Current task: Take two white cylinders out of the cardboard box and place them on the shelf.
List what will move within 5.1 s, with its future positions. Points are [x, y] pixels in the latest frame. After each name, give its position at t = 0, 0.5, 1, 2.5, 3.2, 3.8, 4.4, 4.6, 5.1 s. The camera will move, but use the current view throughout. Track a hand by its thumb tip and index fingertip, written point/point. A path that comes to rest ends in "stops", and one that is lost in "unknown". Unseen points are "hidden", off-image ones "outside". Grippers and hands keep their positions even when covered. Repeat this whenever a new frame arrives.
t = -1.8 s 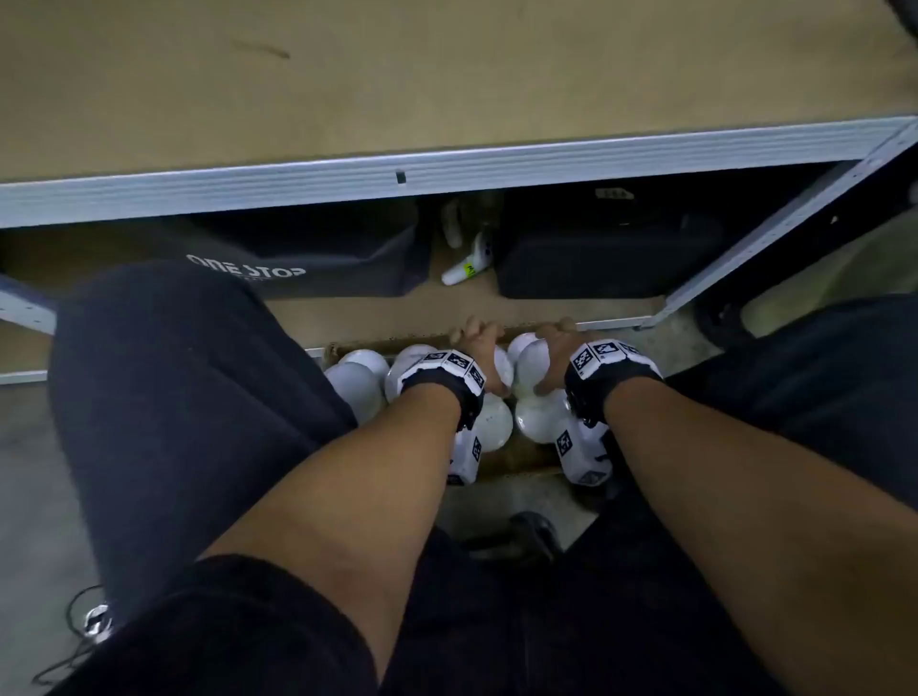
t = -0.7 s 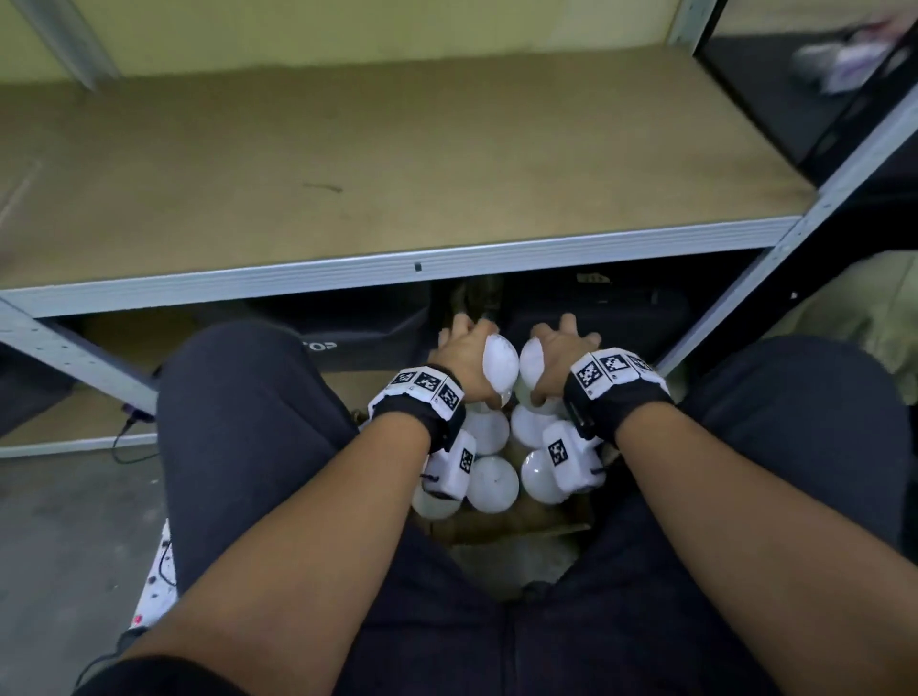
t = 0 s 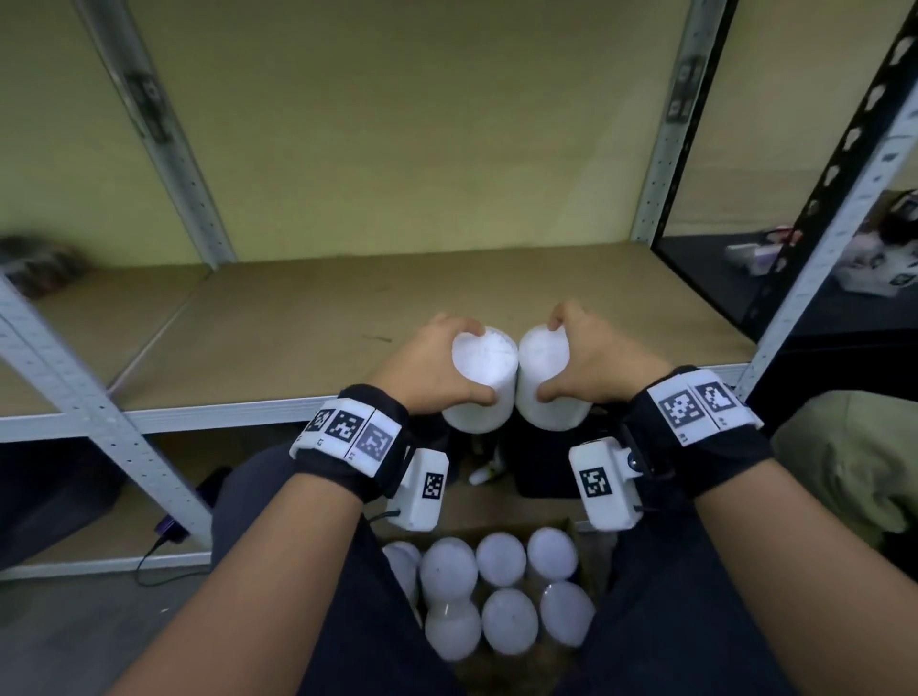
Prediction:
white cylinder: [482, 376] [477, 341] [481, 337] [501, 297] [524, 247] [523, 233] [513, 244] stops
white cylinder: [548, 376] [533, 339] [531, 337] [540, 298] [546, 251] [551, 239] [559, 242] stops
left hand: [498, 398]/[485, 333] [491, 341]/[476, 303] [494, 332]/[486, 293] [494, 290]/[507, 277] [507, 238]/[522, 236] [518, 240]/[523, 219] [448, 297]/[446, 269] [414, 346]/[414, 315] [390, 505]/[390, 477]
right hand: [537, 396]/[551, 330] [521, 342]/[531, 304] [518, 331]/[527, 302] [555, 289]/[542, 279] [557, 238]/[547, 232] [558, 231]/[553, 216] [486, 287]/[486, 265] [449, 334]/[449, 310] [426, 489]/[423, 470]

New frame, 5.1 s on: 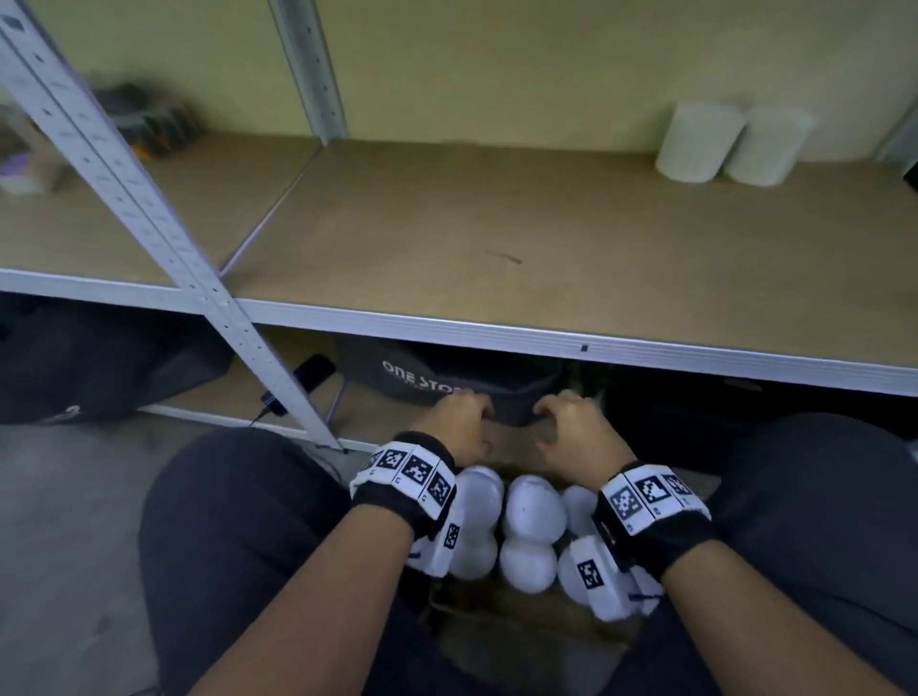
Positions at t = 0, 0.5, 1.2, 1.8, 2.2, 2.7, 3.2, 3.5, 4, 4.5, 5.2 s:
white cylinder: [476, 499] [490, 493] [493, 494] [506, 412] [553, 307] [591, 267] [594, 262] [583, 259] [584, 232] [595, 173] [602, 133]
white cylinder: [535, 511] [520, 503] [522, 497] [545, 438] [630, 342] [656, 277] [664, 273] [668, 271] [659, 243] [646, 179] [642, 137]
left hand: [494, 447]/[495, 415] [486, 521]/[494, 472] [482, 530]/[492, 472] [500, 460]/[516, 378] [560, 357]/[572, 239] [604, 284]/[594, 236] [608, 276]/[603, 246] [588, 278]/[601, 264] [588, 231]/[604, 219] [592, 159]/[607, 153] [601, 116]/[610, 113]
right hand: [537, 439]/[533, 416] [512, 544]/[520, 481] [525, 532]/[531, 475] [539, 484]/[543, 395] [613, 389]/[620, 276] [643, 290]/[664, 240] [671, 291]/[674, 255] [685, 292]/[674, 271] [684, 244]/[665, 228] [669, 167]/[660, 160] [665, 119]/[657, 115]

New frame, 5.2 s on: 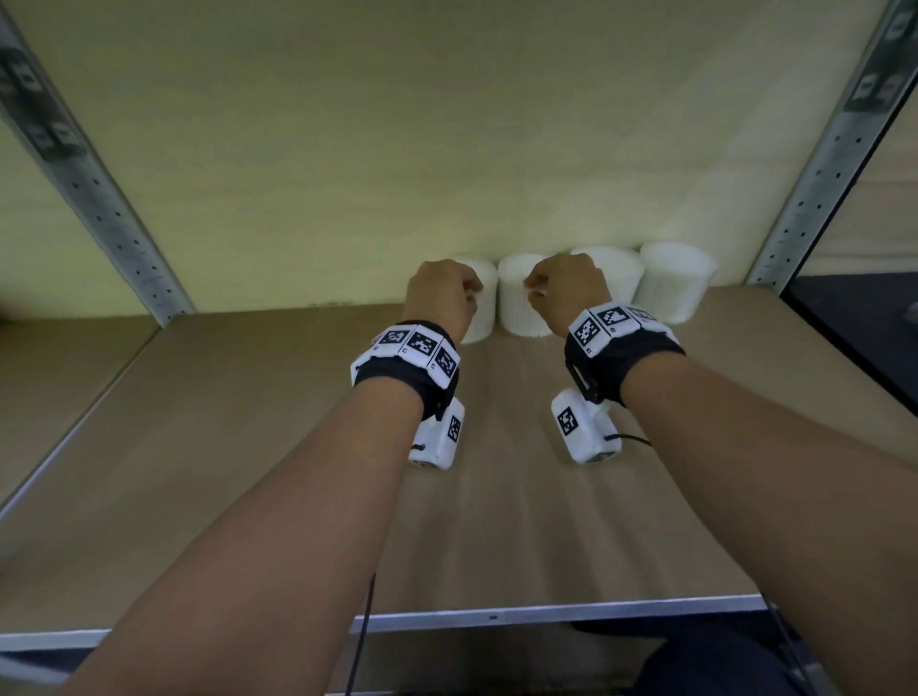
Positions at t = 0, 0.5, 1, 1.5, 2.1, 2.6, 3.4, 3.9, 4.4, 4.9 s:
white cylinder: outside outside outside outside outside outside outside outside outside [445, 540]
white cylinder: outside outside outside outside outside outside outside outside [646, 693] [560, 519]
left hand: [469, 291]/[478, 283] [473, 308]/[478, 276] [543, 482]/[533, 417] outside outside outside outside outside outside/[544, 690] [489, 635]/[434, 520]
right hand: [537, 286]/[529, 278] [537, 298]/[537, 266] [612, 460]/[600, 418] outside outside outside outside outside outside [530, 618]/[539, 515]

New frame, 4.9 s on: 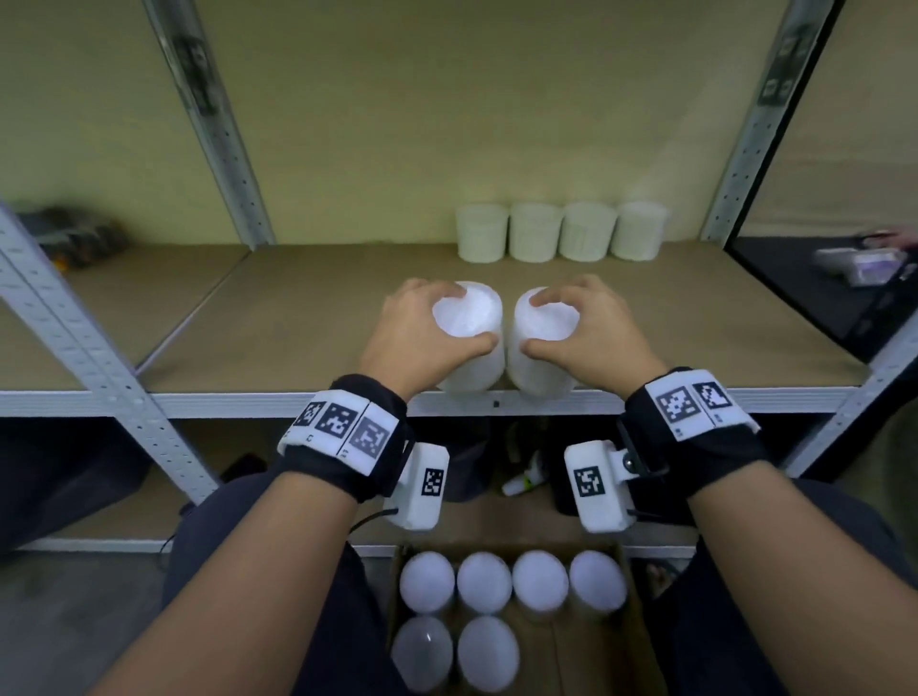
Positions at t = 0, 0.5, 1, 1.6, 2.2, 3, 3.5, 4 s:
white cylinder: [470, 334] [462, 337] [462, 337] [446, 327] [396, 285] [390, 236] [394, 226] [385, 233]
white cylinder: [542, 339] [524, 336] [525, 336] [502, 328] [443, 283] [422, 236] [424, 230] [437, 232]
left hand: [498, 336]/[469, 294] [484, 336]/[461, 305] [468, 334]/[464, 321] [437, 317]/[445, 312] [386, 276]/[393, 272] [376, 225]/[387, 227] [391, 233]/[388, 214] [392, 279]/[383, 257]
right hand: [520, 346]/[528, 304] [501, 333]/[508, 303] [527, 335]/[522, 320] [501, 320]/[496, 309] [441, 277]/[437, 268] [422, 229]/[421, 226] [430, 230]/[425, 213] [434, 271]/[434, 260]

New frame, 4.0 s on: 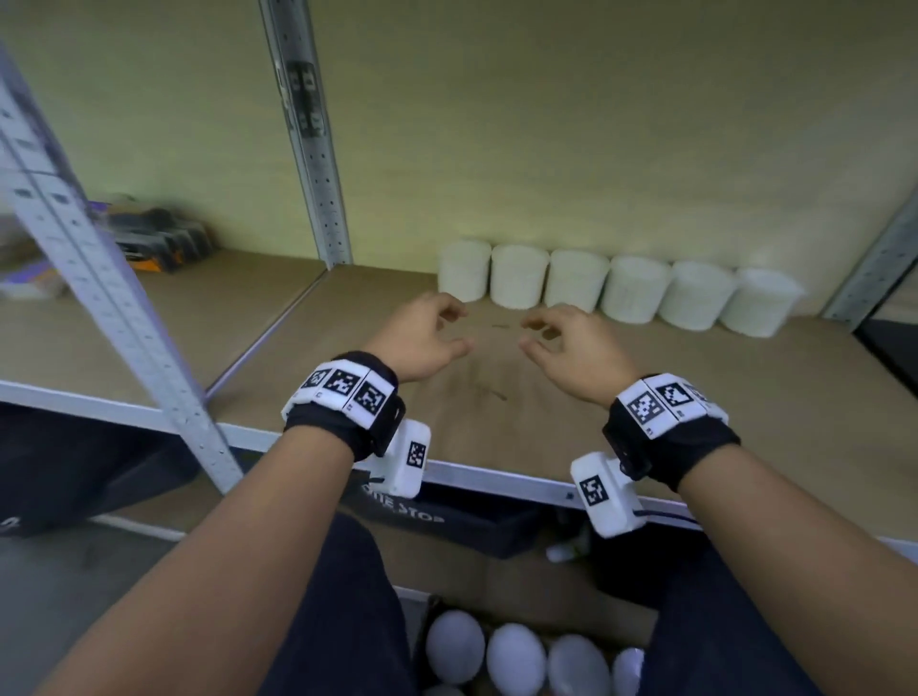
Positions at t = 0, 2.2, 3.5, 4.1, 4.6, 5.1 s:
white cylinder: hidden outside [580, 577] [605, 454] [593, 445] [592, 449]
white cylinder: hidden outside [659, 589] [686, 461] [664, 450] [667, 453]
left hand: [474, 340]/[466, 312] outside/[470, 679] [607, 614]/[582, 507] [628, 482]/[608, 413] [625, 455]/[598, 394] [585, 448]/[589, 428]
right hand: [522, 339]/[521, 323] outside/[501, 675] [634, 620]/[650, 509] [655, 461]/[676, 425] [637, 443]/[655, 416] [680, 459]/[668, 436]

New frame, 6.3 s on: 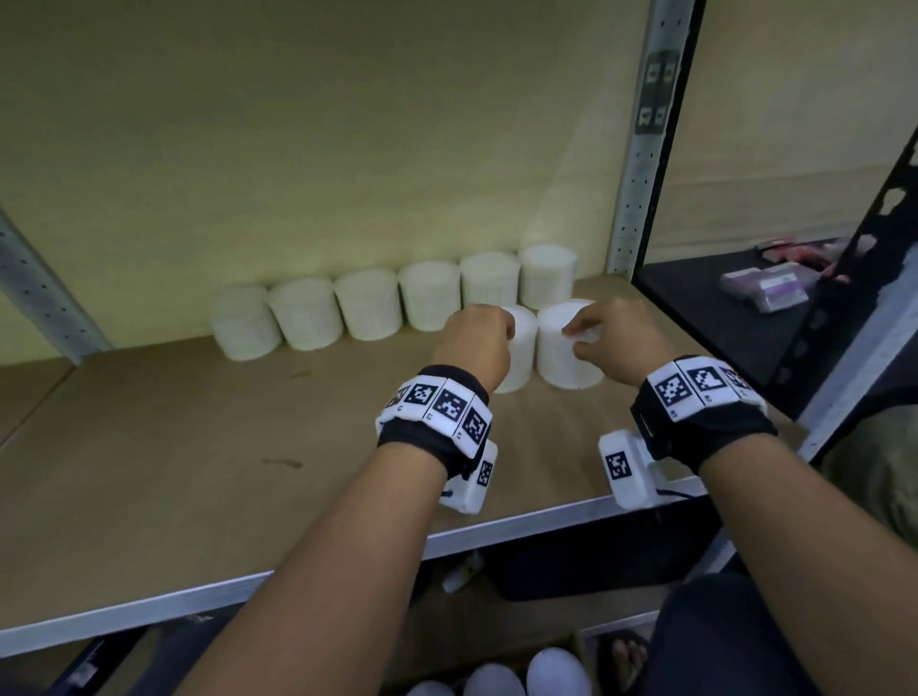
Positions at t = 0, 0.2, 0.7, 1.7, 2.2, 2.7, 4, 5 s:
white cylinder: [515, 347] [518, 330] [521, 315] [506, 320] stops
white cylinder: [567, 344] [567, 328] [564, 307] [571, 308] stops
white cylinder: [493, 682] [493, 682] [493, 682] [493, 682] [493, 682] [493, 682] outside [502, 603]
white cylinder: [556, 673] [556, 673] [556, 673] [556, 673] [556, 673] [556, 673] outside [550, 597]
left hand: [489, 341]/[507, 338] [495, 320]/[514, 315] [502, 305]/[515, 297] [506, 360]/[496, 319] [513, 564]/[507, 520] outside/[493, 668] outside/[510, 677] outside/[489, 595]
right hand: [581, 344]/[566, 331] [582, 325]/[570, 314] [572, 305]/[560, 296] [561, 368]/[556, 335] [561, 544]/[554, 513] [553, 672]/[549, 633] outside/[546, 663] outside/[539, 584]

